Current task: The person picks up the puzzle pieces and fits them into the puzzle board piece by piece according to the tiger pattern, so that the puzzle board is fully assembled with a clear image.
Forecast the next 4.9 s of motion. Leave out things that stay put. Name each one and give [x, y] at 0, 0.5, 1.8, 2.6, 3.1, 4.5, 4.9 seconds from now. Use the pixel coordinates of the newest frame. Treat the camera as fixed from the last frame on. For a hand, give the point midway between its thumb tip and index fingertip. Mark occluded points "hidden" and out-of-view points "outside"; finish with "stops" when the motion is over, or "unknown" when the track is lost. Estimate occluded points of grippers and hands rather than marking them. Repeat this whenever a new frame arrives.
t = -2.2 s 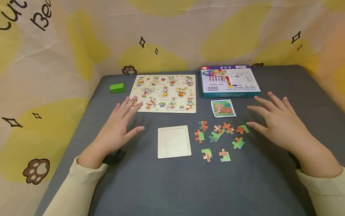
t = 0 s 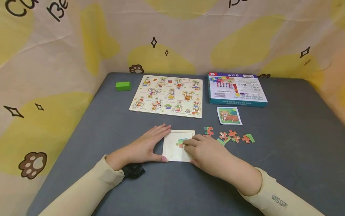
green jigsaw piece with blue edge and orange tab: [182, 143] [178, 136] stops
jigsaw piece with tiger legs and grass: hidden hidden [204, 141] [180, 152] stops
right hand: [186, 154] [179, 151] [200, 144] [181, 153] [180, 156] [231, 137] [224, 138]

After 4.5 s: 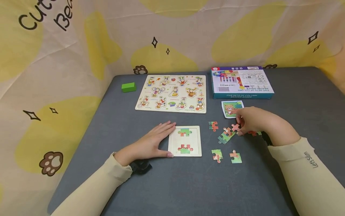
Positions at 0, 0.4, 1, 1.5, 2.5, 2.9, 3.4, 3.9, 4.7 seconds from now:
orange tiger-body jigsaw piece: [237, 128] [232, 127] [186, 141] stops
right hand: [236, 131] [228, 132] [183, 140] [182, 139] [183, 139] [183, 139] [186, 133] [185, 137] [214, 155]

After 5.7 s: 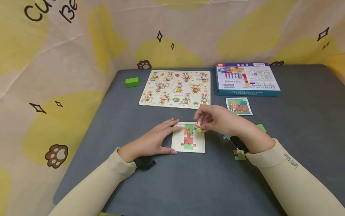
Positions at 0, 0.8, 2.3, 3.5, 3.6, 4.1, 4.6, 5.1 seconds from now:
green corner jigsaw piece with tiger paw: [199, 127] [181, 140] [179, 143] stops
right hand: [196, 125] [178, 140] [180, 154] [183, 150] stops

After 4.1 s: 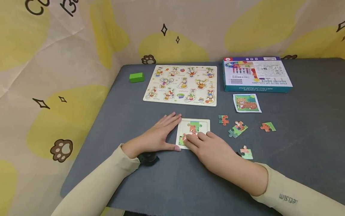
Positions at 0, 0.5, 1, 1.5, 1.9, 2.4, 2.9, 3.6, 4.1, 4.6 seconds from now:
green corner jigsaw piece with tiger ear: [246, 153] [246, 153] [246, 153] [246, 153] [246, 154] [238, 156] [209, 133] [186, 126] [187, 120] [186, 126]
right hand: [189, 147] [191, 148] [189, 149] [249, 127] [245, 154] [236, 159] [206, 137] [180, 126] [185, 118] [185, 124]

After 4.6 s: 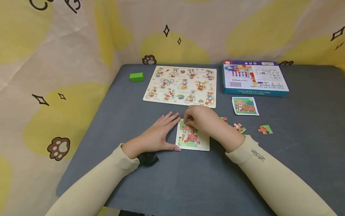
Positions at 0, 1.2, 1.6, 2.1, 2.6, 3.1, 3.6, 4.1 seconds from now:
orange and teal jigsaw piece: [224, 119] hidden [221, 122] [217, 122] [207, 120] [202, 119] [201, 127] [202, 133]

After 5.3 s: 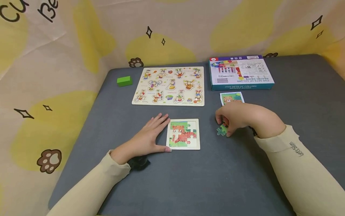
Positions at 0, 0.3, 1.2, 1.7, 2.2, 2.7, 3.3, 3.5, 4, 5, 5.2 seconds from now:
green and blue foliage jigsaw piece: [222, 130] [222, 129] [191, 124] [190, 127] [191, 127] [191, 127] [191, 126] [191, 126] [191, 126] hidden hidden
tiger-face jigsaw piece: [226, 123] [226, 123] [226, 123] [226, 123] [226, 123] [226, 123] [226, 123] [226, 123] [227, 125] [182, 130] [175, 132]
right hand: [222, 131] [221, 132] [188, 123] [187, 125] [187, 128] [188, 131] [198, 127] [219, 125] [228, 129] [183, 132] [180, 133]

